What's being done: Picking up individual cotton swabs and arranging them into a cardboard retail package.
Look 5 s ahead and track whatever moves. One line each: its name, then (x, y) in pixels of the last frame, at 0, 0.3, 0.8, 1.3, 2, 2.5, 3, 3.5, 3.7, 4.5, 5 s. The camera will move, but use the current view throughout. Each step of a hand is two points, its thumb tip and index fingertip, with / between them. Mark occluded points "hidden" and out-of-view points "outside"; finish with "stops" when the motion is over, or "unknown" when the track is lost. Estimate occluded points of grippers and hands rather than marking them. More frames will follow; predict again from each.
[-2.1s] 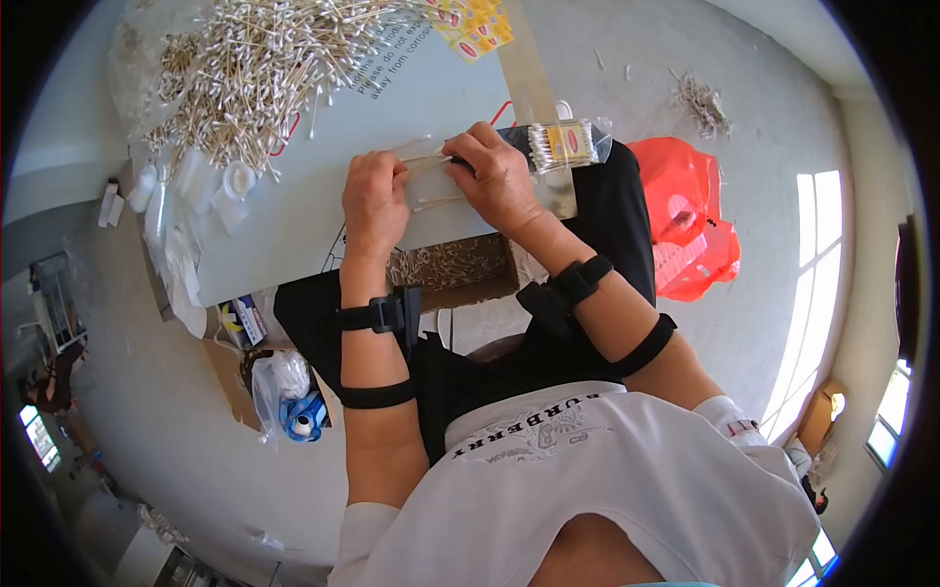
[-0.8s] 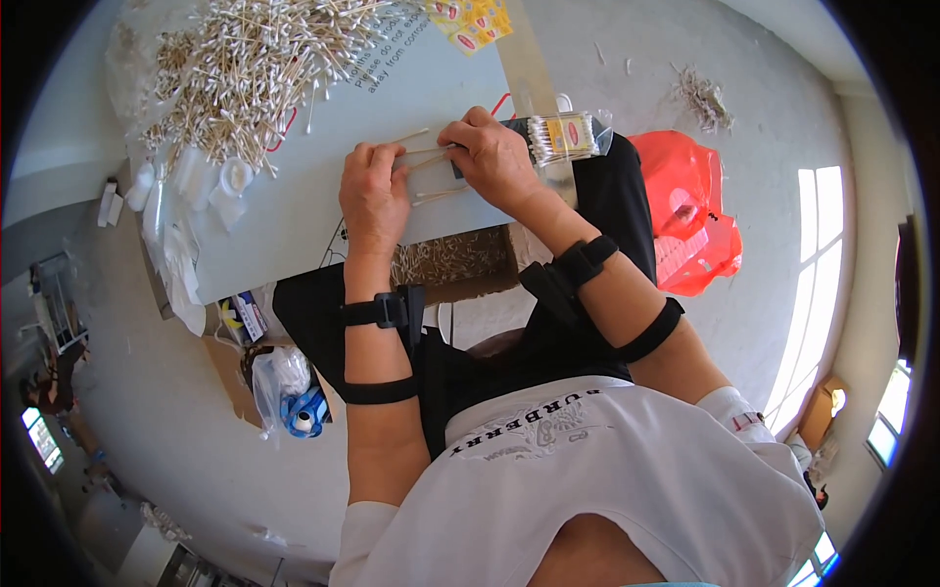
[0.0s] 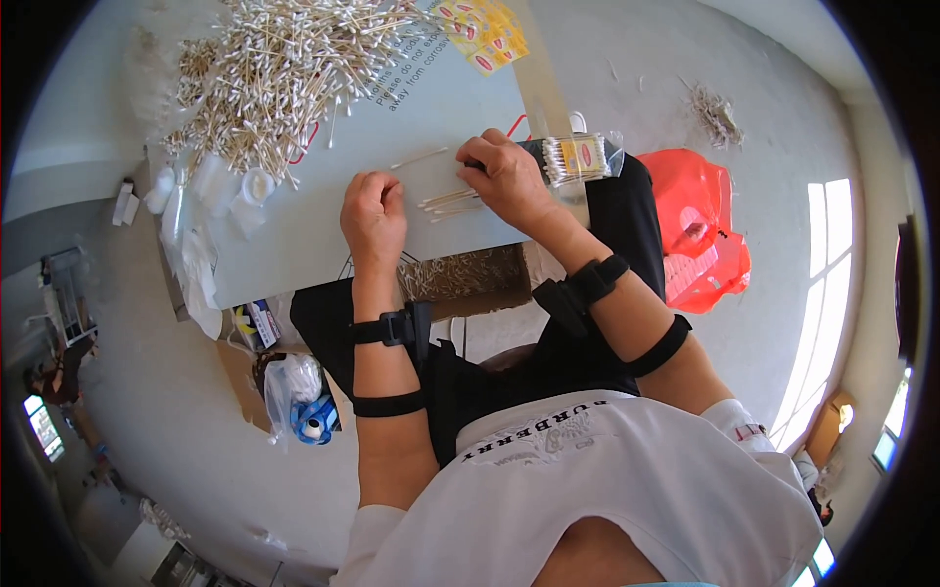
wooden cotton swab: hidden hidden hidden hidden hidden (370, 109) (370, 123) (440, 146) (453, 277) hidden hidden
small bunch of cotton swabs: hidden hidden hidden (385, 91) (406, 140) (397, 146) stops
small bunch of cotton swabs: hidden hidden hidden hidden hidden hidden hidden hidden hidden (381, 95) (393, 128)
left hand: (400, 191)/(395, 187) (339, 157)/(320, 148) (377, 141)/(371, 139) (366, 117)/(356, 117) (349, 133)/(347, 138) (359, 156)/(355, 160) (354, 166)/(351, 171) (357, 151)/(348, 152) (384, 148)/(381, 143) (350, 117)/(357, 91) (372, 117)/(373, 108)
right hand: (463, 174)/(464, 162) (440, 151)/(438, 145) (447, 152)/(447, 150) (397, 98)/(401, 91) (433, 124)/(433, 125) (387, 113)/(370, 101) (372, 127)/(369, 119) (425, 159)/(425, 155) (470, 278)/(478, 276) (414, 109)/(411, 111) (424, 120)/(421, 125)

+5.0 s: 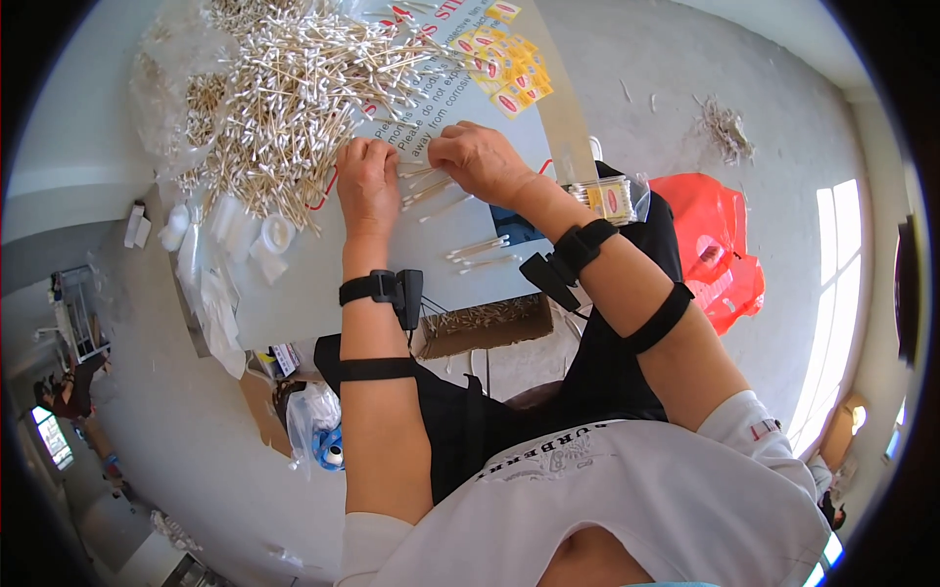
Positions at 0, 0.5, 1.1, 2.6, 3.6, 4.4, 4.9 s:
row of wooden cotton swabs: (477, 251) (467, 216) (487, 222) (492, 230) (500, 245) (500, 237) (496, 236)
left hand: (391, 159)/(393, 149) (472, 228)/(446, 181) (500, 235)/(456, 185) (507, 250)/(470, 194) (482, 229)/(444, 188) (458, 258)/(462, 240) (467, 256)/(466, 251)
right hand: (445, 162)/(443, 168) (484, 181)/(477, 177) (506, 244)/(504, 235) (514, 223)/(513, 220) (525, 207)/(520, 185) (518, 241)/(515, 234) (515, 240)/(520, 234)

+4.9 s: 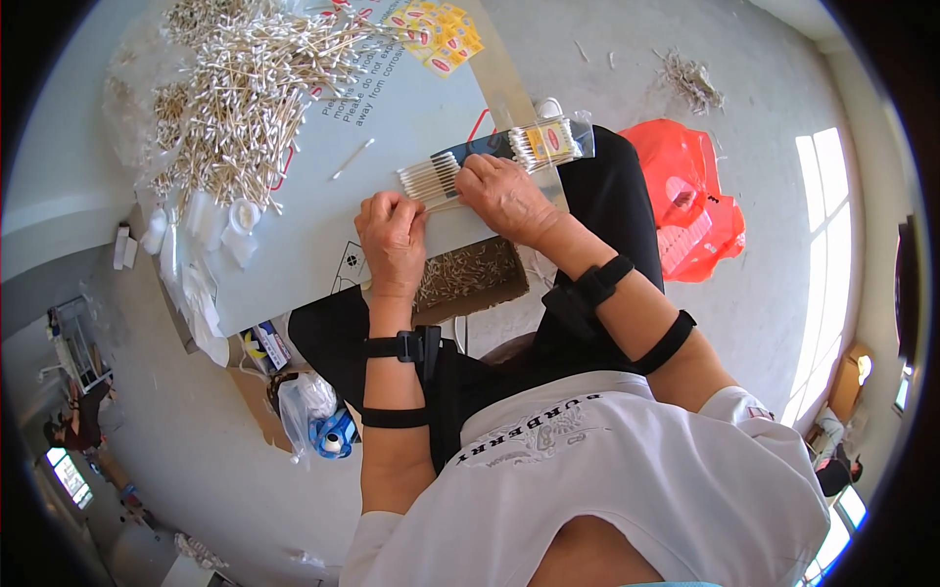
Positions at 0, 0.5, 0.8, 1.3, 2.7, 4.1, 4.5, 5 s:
row of wooden cotton swabs: (430, 181) (431, 181) (430, 182) (436, 182) (447, 177) (503, 154) (514, 151) (522, 152)
left hand: (423, 216)/(419, 209) (421, 216)/(421, 214) (418, 215)/(421, 211) (418, 179)/(374, 148) (465, 206)/(429, 158) (476, 141)/(453, 116) (487, 137)/(462, 114) (489, 138)/(468, 109)
right hand: (467, 194)/(470, 186) (474, 207)/(477, 203) (468, 192)/(476, 189) (465, 158)/(464, 131) (528, 150)/(525, 107) (558, 113)/(537, 114) (556, 116)/(535, 119) (567, 114)/(539, 120)

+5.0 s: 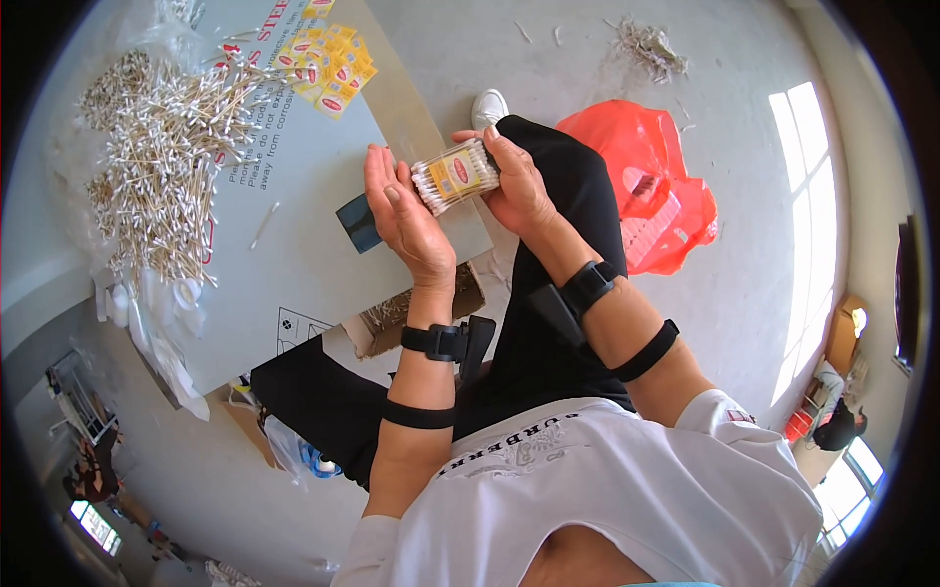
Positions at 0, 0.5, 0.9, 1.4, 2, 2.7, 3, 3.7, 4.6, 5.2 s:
left hand: (382, 190)/(369, 146) (420, 172)/(389, 135) (386, 183)/(372, 142) (382, 177)/(373, 137) (400, 166)/(393, 119) (400, 183)/(380, 140) (403, 188)/(378, 141) (476, 217)/(410, 162) (477, 216)/(407, 175) (492, 224)/(437, 164)
right hand: (488, 125)/(458, 135) (479, 129)/(473, 161) (483, 127)/(468, 157) (470, 136)/(467, 156) (467, 203)/(445, 155) (469, 201)/(442, 155) (456, 209)/(432, 162) (458, 204)/(435, 161) (459, 210)/(431, 162) (461, 202)/(435, 156)

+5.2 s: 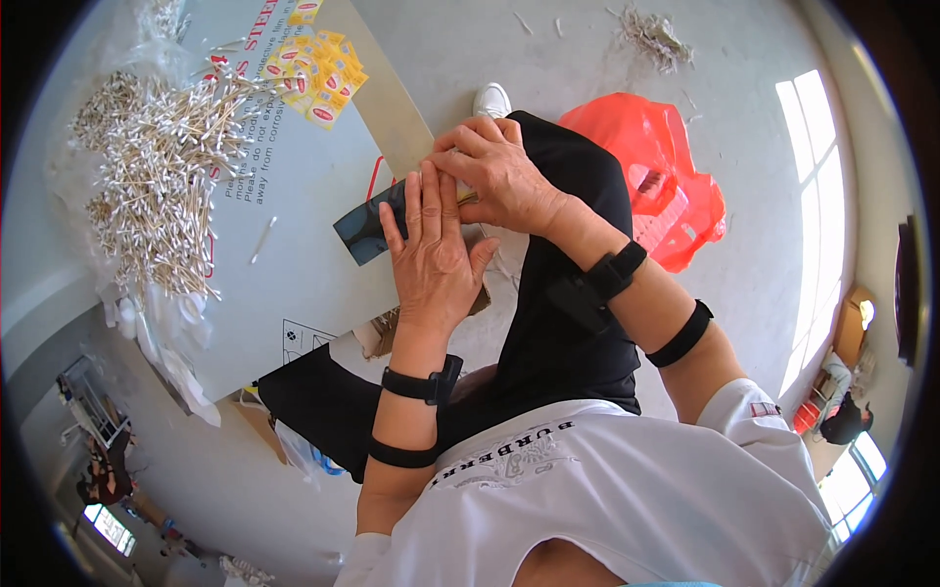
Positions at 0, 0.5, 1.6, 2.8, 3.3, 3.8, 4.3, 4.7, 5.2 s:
clear cotton swab packet with yellow label: (458, 186) (462, 187) (456, 184) (454, 184) (458, 185) (465, 176) (479, 171) (477, 169) (468, 174)
right hand: (459, 209)/(431, 165) (467, 207)/(433, 163) (466, 216)/(433, 165) (459, 218)/(429, 172) (458, 220)/(428, 172) (465, 175)/(468, 112) (557, 137)/(468, 140) (551, 136)/(467, 138) (490, 135)/(482, 121)

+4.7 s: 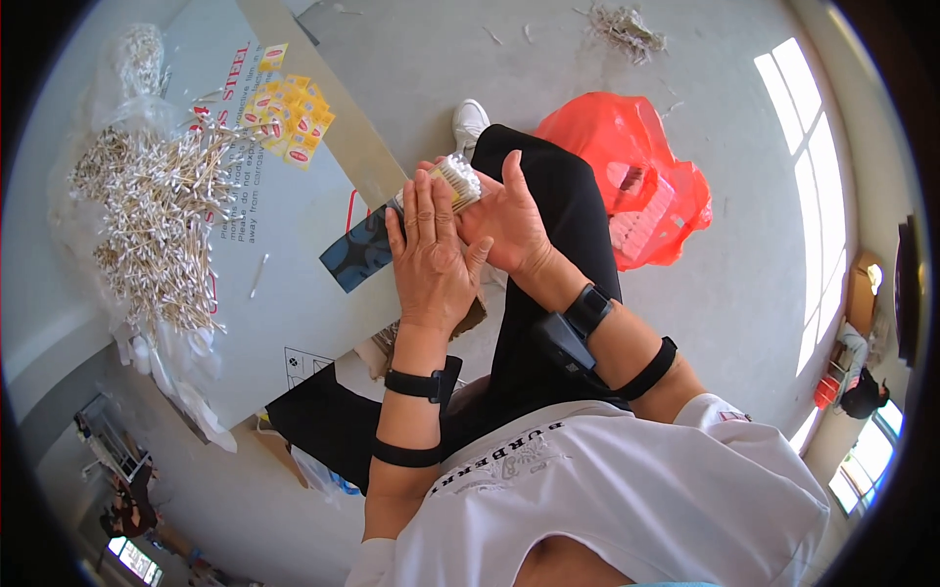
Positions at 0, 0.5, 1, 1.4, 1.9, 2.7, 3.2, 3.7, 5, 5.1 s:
left hand: (496, 234)/(440, 177) (429, 245)/(388, 218) (387, 222)/(374, 203) (478, 230)/(437, 181) (436, 196)/(431, 179) (419, 186)/(401, 150) (385, 230)/(360, 194) (397, 233)/(362, 196) (491, 222)/(437, 170) (484, 228)/(424, 179)
right hand: (516, 146)/(437, 159) (457, 154)/(451, 140) (454, 156)/(440, 146) (451, 173)/(442, 158) (444, 189)/(448, 183) (489, 158)/(462, 166) (476, 145)/(437, 159) (502, 141)/(453, 150) (470, 157)/(441, 156) (459, 157)/(449, 147)

